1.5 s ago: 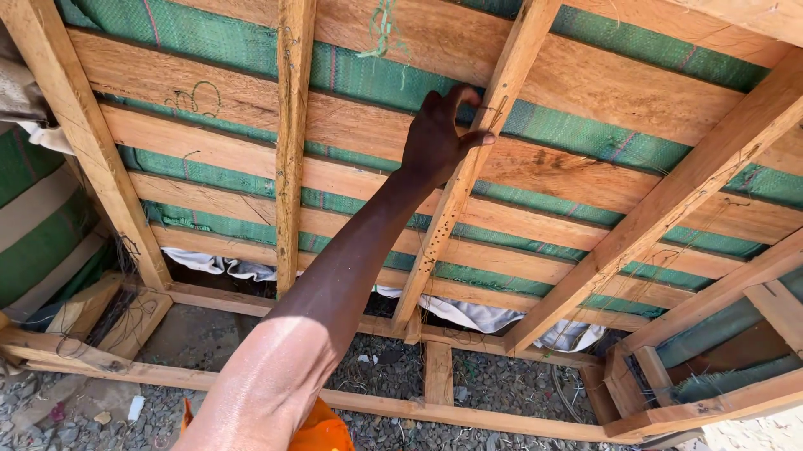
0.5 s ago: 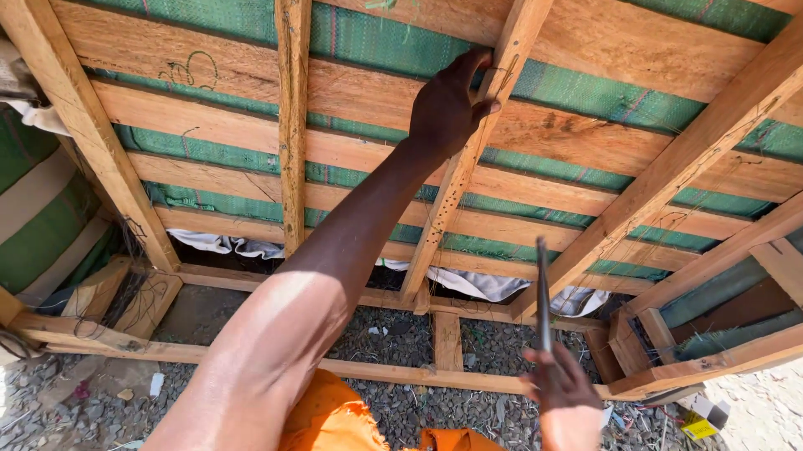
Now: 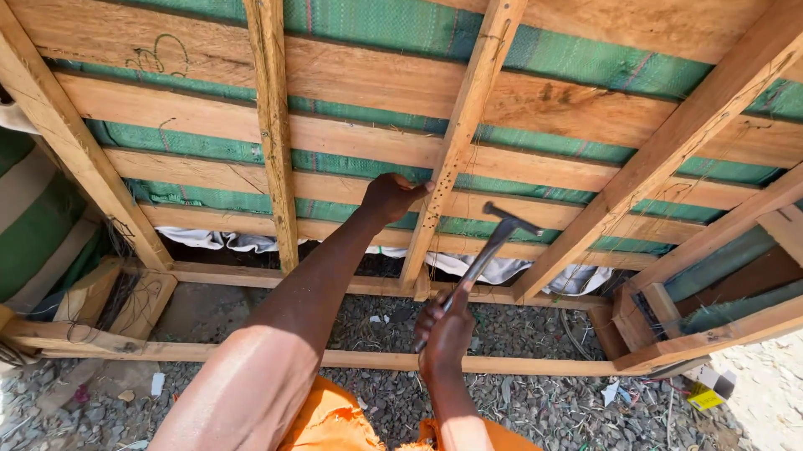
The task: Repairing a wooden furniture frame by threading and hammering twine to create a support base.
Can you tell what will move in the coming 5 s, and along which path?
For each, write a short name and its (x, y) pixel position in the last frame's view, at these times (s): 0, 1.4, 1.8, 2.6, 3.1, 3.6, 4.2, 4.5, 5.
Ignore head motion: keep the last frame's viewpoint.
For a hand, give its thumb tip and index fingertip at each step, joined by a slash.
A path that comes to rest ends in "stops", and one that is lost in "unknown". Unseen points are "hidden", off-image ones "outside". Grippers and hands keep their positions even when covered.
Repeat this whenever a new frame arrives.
metal hammer: (473, 272) (450, 274) (461, 271) (454, 268) (457, 249) (465, 262) (478, 251) (454, 257) (464, 266)
thin twine strand: hidden hidden hidden hidden hidden hidden (430, 143) (450, 147) (454, 148)
left hand: (435, 183)/(396, 200) (437, 179)/(398, 204) (439, 178)/(403, 206) (431, 177)/(416, 208) (426, 150)/(425, 162) (445, 160)/(440, 129) (435, 139)/(419, 117) (447, 136)/(451, 128) (462, 149)/(452, 133)
right hand: (466, 288)/(438, 304) (445, 287)/(429, 309) (456, 283)/(434, 305) (454, 277)/(430, 301) (439, 284)/(421, 306) (452, 285)/(427, 300) (458, 281)/(436, 305) (440, 285)/(428, 317) (465, 281)/(440, 307)

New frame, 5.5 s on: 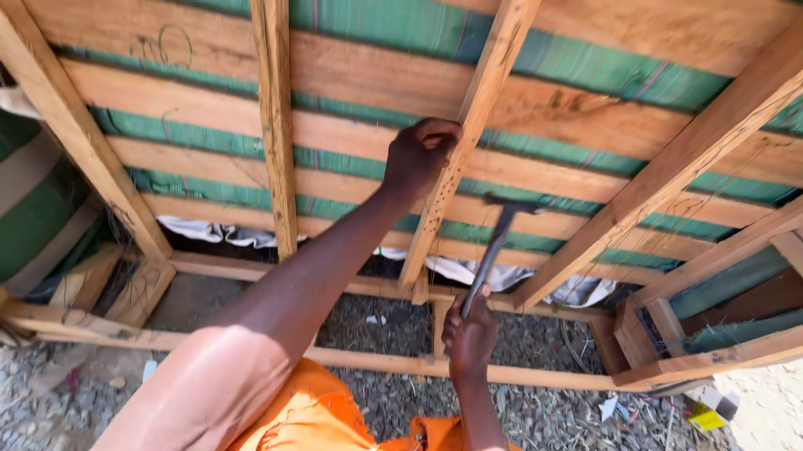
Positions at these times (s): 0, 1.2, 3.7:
metal hammer: (487, 263) (452, 262) (455, 276)
left hand: (456, 135)/(458, 136) (431, 181)/(432, 195) (302, 120)/(283, 122)
right hand: (483, 290)/(455, 310) (455, 292)/(430, 314) (450, 294)/(427, 321)

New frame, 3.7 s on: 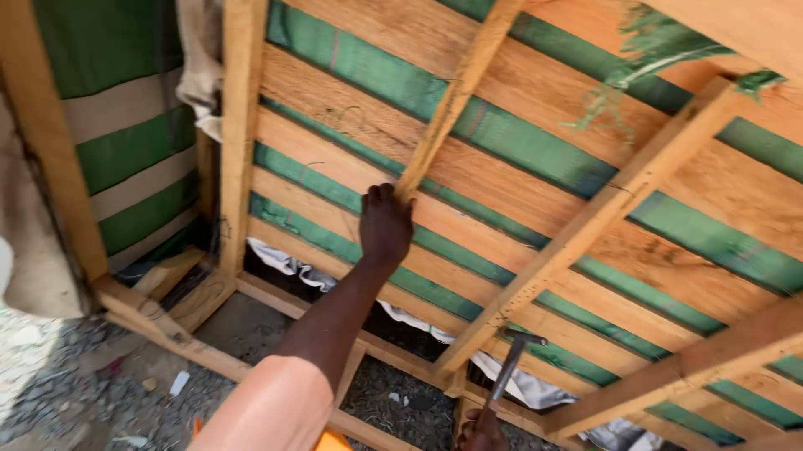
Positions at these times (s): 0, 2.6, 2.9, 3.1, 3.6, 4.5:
metal hammer: (503, 380) hidden (509, 378) (500, 389) (511, 402) (518, 412)
thin twine strand: hidden (454, 253) (449, 248) (446, 244) (440, 237) (439, 239)
left hand: (413, 198)/(395, 195) (411, 205)/(383, 200) (411, 212)/(394, 191) (403, 214)/(386, 195) (395, 213)/(377, 199) (392, 209)/(376, 203)

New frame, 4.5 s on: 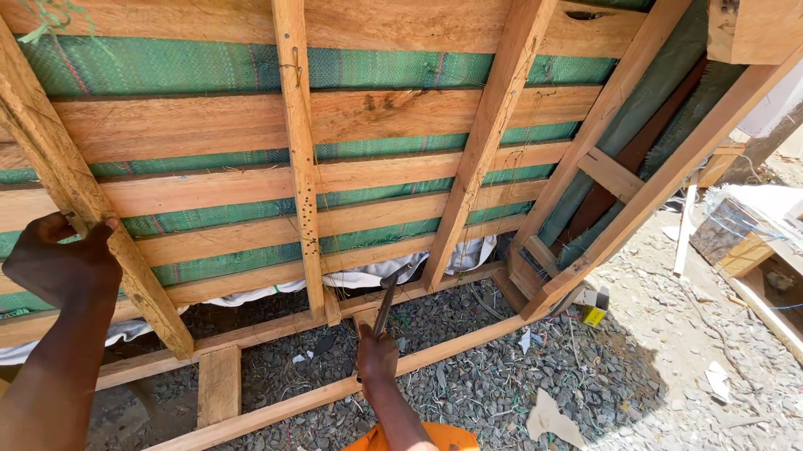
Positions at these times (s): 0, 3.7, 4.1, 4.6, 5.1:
metal hammer: (383, 313) hidden (392, 268) (339, 276) (331, 272)
thin twine strand: (207, 210) hidden (295, 226) (300, 222) (295, 215)
right hand: (364, 322)/(358, 339) (374, 318)/(373, 337) (372, 302)/(356, 322) (338, 294)/(322, 316) (325, 298)/(311, 321)

